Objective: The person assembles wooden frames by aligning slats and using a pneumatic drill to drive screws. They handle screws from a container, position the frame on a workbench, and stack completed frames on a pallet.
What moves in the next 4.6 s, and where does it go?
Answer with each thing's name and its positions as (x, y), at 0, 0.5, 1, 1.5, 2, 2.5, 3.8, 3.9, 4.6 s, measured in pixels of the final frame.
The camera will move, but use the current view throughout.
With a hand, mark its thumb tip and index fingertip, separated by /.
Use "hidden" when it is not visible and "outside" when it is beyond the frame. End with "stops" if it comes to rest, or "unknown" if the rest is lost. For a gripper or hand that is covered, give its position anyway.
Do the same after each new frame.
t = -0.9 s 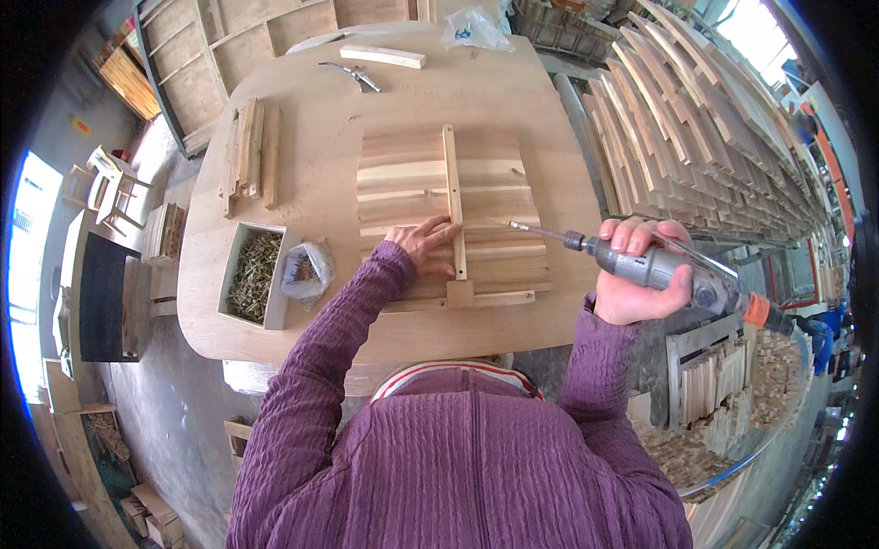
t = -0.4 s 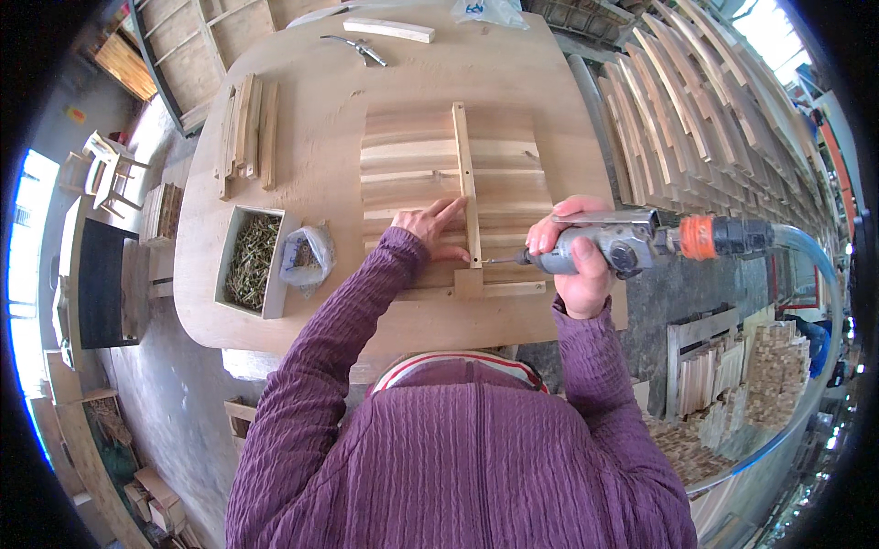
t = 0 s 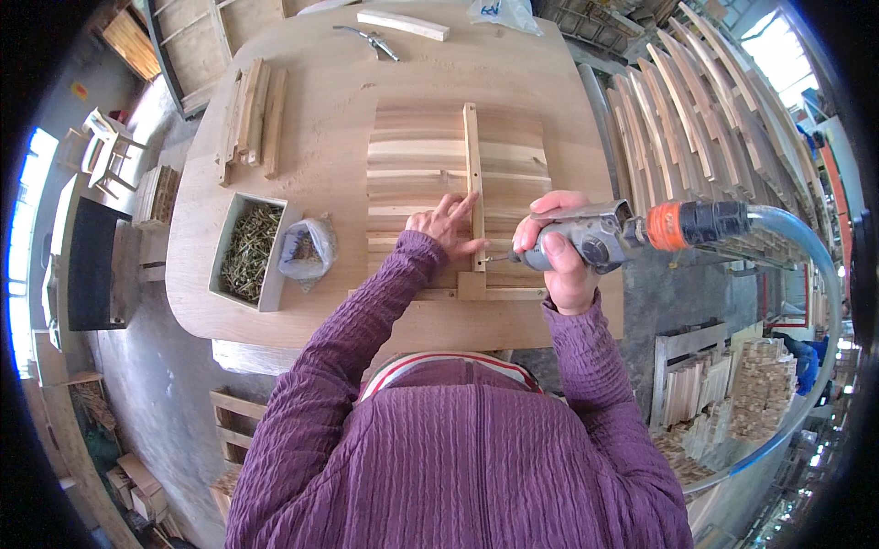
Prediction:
pneumatic drill with hose: (597, 239) (613, 236) (613, 228) (605, 223) (614, 234) (602, 230) (526, 224) (526, 223) (529, 212)
left hand: (486, 242)/(474, 195) (472, 246)/(484, 203) (480, 231)/(484, 199) (487, 229)/(486, 211) (481, 229)/(485, 211) (481, 230)/(485, 210) (485, 228)/(481, 206) (485, 228)/(480, 206) (438, 176)/(443, 174)
right hand: (540, 236)/(541, 204) (567, 236)/(560, 201) (581, 223)/(562, 194) (585, 220)/(563, 193) (594, 229)/(570, 198) (560, 227)/(553, 195) (477, 228)/(487, 215) (476, 229)/(486, 216) (484, 227)/(489, 205)

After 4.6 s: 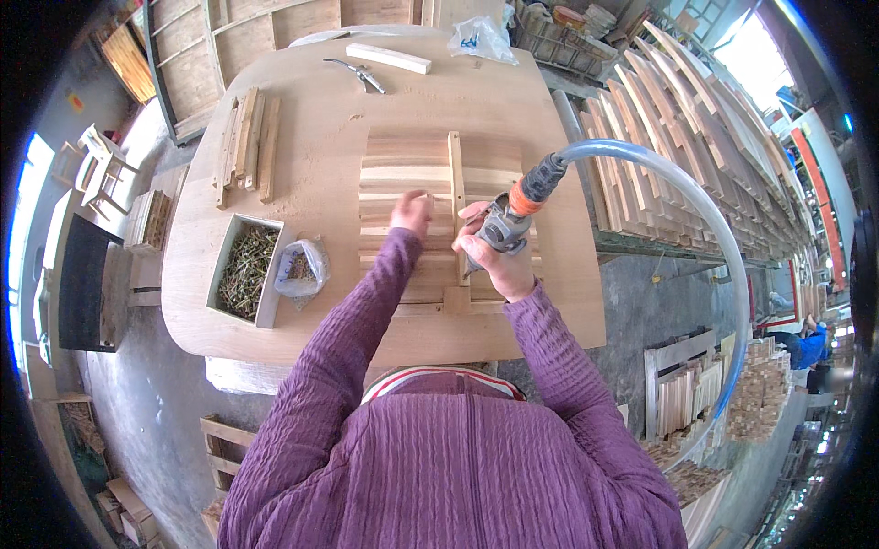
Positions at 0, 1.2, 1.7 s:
pneumatic drill with hose: (505, 224) (520, 234) (603, 262)
small metal screw: hidden (397, 271) (452, 274)
left hand: (423, 201)/(427, 199) (395, 271)/(399, 273) (442, 264)/(447, 269)
right hand: (466, 239)/(470, 220) (486, 240)/(485, 224) (621, 281)/(567, 226)

